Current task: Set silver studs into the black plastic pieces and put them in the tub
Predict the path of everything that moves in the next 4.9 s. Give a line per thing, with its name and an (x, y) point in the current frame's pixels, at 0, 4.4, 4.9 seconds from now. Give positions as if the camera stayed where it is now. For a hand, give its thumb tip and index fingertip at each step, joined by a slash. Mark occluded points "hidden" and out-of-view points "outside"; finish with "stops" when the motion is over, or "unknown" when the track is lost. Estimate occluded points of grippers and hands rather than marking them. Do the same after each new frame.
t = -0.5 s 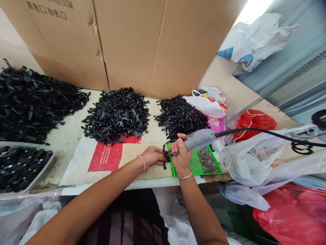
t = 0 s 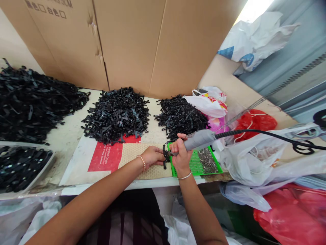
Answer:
left hand: (169, 160)/(167, 157) (41, 114)/(49, 112) (17, 97)/(28, 95)

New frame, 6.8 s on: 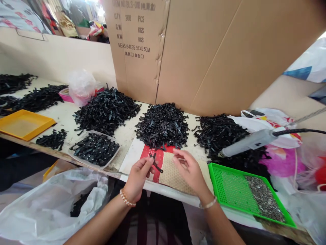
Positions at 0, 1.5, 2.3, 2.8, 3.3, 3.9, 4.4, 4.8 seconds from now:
long black plastic piece: (156, 164) (162, 184) (164, 191) (162, 188) (162, 188) (164, 194) stops
left hand: (155, 160)/(155, 165) (164, 176)/(167, 178) (167, 181)/(170, 184) (167, 181)/(169, 186) (167, 181)/(167, 184) (169, 184)/(169, 191) (170, 183)/(167, 191) (168, 180)/(167, 185)
right hand: (174, 159)/(171, 152) (169, 175)/(165, 160) (171, 168)/(169, 164) (170, 177)/(166, 165) (171, 175)/(171, 169) (173, 172)/(173, 166) (172, 171)/(173, 165) (171, 175)/(172, 167)

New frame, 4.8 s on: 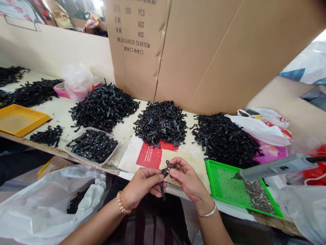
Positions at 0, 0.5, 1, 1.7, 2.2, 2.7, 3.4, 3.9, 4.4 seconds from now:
grey electric screwdriver: (275, 167) (275, 167) (275, 167) (275, 167) (275, 167) (254, 145) (281, 167) (281, 166) (278, 166)
long black plastic piece: (162, 187) (163, 186) (163, 186) (157, 171) (164, 174) (195, 167) (196, 171) stops
small forked black plastic piece: (169, 166) (167, 164) (166, 165) (161, 165) (165, 170) hidden hidden hidden hidden
left hand: (168, 176)/(167, 181) (169, 178)/(167, 184) (169, 178)/(168, 184) (160, 168)/(151, 160) (167, 176)/(164, 176) (201, 166)/(195, 165) (203, 172)/(197, 170) stops
right hand: (170, 171)/(172, 164) (168, 168)/(169, 160) (167, 168)/(168, 160) (164, 169)/(167, 168) (166, 179)/(167, 177) (218, 146)/(228, 136) (239, 162)/(240, 159) (238, 161)/(239, 159) (241, 161)/(242, 159)

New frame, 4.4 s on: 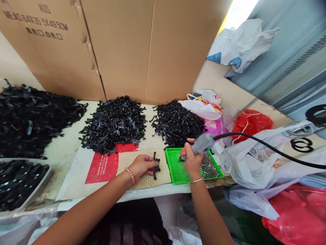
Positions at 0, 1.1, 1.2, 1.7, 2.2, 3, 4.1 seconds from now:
grey electric screwdriver: (199, 146) (177, 143) (177, 143) (177, 143) (177, 145) (172, 145) (199, 146)
right hand: (187, 143)/(190, 140) (171, 139)/(175, 137) (171, 139)/(175, 137) (171, 140)/(174, 137) (170, 141)/(174, 138) (165, 141)/(169, 140) (186, 142)/(189, 140)

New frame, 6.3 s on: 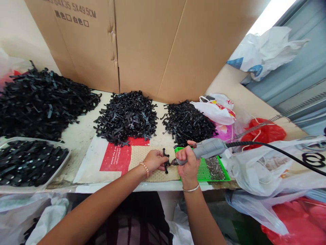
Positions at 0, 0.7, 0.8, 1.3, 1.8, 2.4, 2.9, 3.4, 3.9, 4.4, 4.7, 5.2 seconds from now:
grey electric screwdriver: (202, 150) (204, 152) (204, 152) (200, 152) (193, 150) (217, 148) (213, 150) (213, 150) (213, 151) (207, 145) (198, 143) (197, 143)
right hand: (187, 146)/(189, 144) (189, 147)/(191, 145) (188, 148)/(190, 144) (185, 148)/(188, 145) (177, 151)/(178, 148) (204, 143)/(206, 142) (201, 147)/(203, 145) (200, 146)/(202, 145) (199, 147)/(201, 147) (195, 140)/(196, 135) (185, 138)/(187, 136) (184, 139)/(186, 137)

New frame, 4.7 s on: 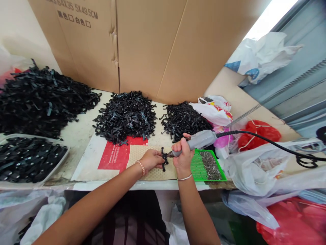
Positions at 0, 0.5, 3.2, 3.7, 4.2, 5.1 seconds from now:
grey electric screwdriver: (195, 143) (195, 143) hidden hidden (213, 145) (213, 145)
left hand: (168, 162)/(166, 159) (168, 162)/(166, 158) (20, 170)/(46, 162) (24, 152)/(38, 140) (75, 119)/(77, 124) (83, 133)/(82, 137)

